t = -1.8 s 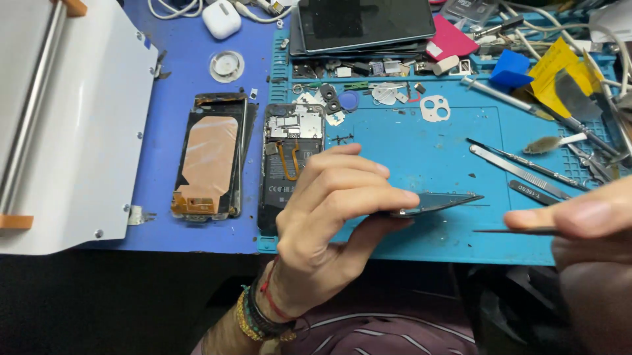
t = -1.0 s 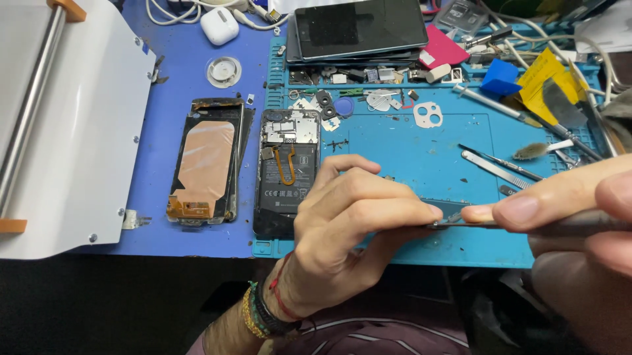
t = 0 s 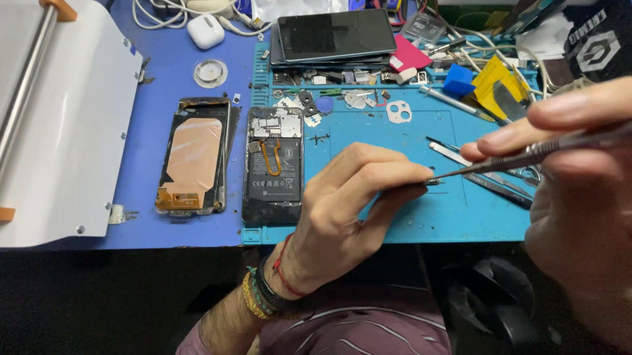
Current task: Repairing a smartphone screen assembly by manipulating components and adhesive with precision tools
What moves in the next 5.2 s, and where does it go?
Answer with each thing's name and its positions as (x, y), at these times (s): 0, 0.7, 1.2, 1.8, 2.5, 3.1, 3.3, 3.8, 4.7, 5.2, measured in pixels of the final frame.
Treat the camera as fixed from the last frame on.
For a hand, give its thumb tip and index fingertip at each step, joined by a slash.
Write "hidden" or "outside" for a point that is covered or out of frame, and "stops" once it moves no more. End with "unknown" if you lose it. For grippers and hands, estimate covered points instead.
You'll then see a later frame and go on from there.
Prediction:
black smartphone screen assembly: (410, 181) (411, 173) (416, 169) (417, 175) (418, 172) (420, 170) (418, 167) (420, 168) (406, 174) (401, 177)
precision screwdriver with pink cap: (553, 148) (545, 143) (557, 152) (572, 163) (583, 140) (573, 139) (573, 139) (561, 146) (552, 98) (529, 164)
left hand: (415, 184)/(427, 174) (420, 175)/(427, 165) (422, 173)/(432, 161) (421, 180)/(431, 167) (424, 176)/(434, 163) (425, 174)/(435, 161) (425, 172)/(434, 160) (423, 172)/(433, 160) (416, 181)/(427, 172) (408, 186)/(436, 187)
right hand: (591, 147)/(548, 106) (616, 144)/(559, 91) unknown

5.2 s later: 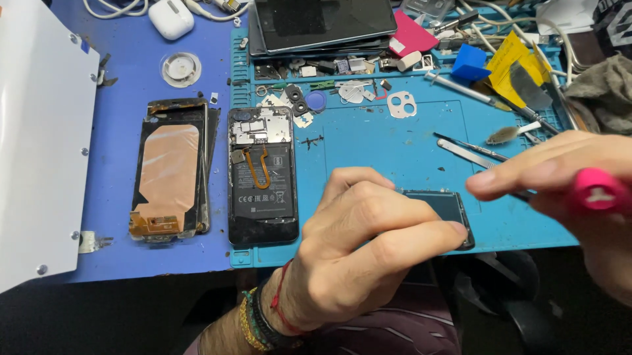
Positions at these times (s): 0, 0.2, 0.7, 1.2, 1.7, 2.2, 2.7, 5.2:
black smartphone screen assembly: (413, 219) (411, 219) (398, 215) (384, 224) (389, 231) (385, 219) (387, 223) (399, 234)
precision screwdriver with pink cap: (573, 185) (593, 148) (528, 74) (512, 73) (508, 74) (504, 132) (529, 75) hidden
left hand: (424, 236)/(459, 231) (423, 238)/(457, 235) (381, 248)/(408, 246) (358, 245)/(378, 257) (369, 258)/(377, 268) (362, 246)/(371, 257) (378, 265)/(380, 267) (399, 244)/(400, 239)
right hand: (569, 186)/(537, 170) outside/(541, 119) (579, 46)/(535, 25) (548, 57)/(517, 40) (519, 62)/(499, 48) (473, 137)/(464, 115) (514, 70)/(497, 81) unknown

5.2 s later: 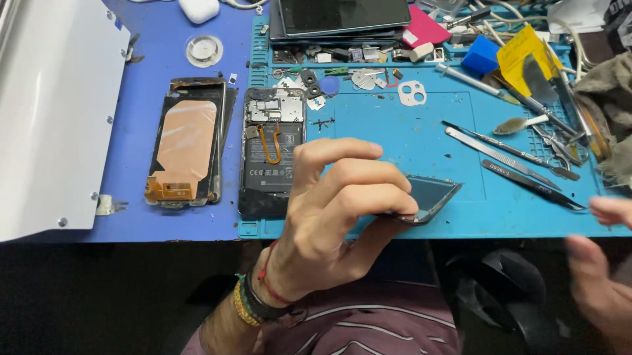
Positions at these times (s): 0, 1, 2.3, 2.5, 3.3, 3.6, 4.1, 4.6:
black smartphone screen assembly: (407, 197) (407, 184) (408, 192) (408, 191) (410, 195) (408, 194) (405, 198) (405, 204)
left hand: (406, 208)/(407, 203) (345, 188)/(361, 174) (411, 238)/(403, 162) (413, 236)/(406, 159) (451, 238)/(428, 174) (446, 237)/(430, 165) (380, 186)/(376, 117) (370, 173)/(362, 169)

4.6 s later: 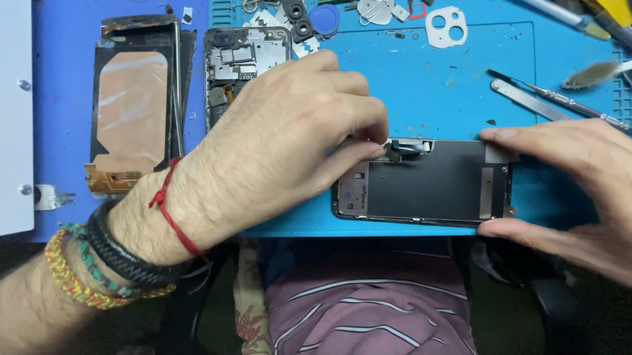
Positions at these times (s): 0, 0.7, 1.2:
left hand: (376, 147)/(365, 142) (397, 149)/(384, 136) (396, 159)/(397, 151)

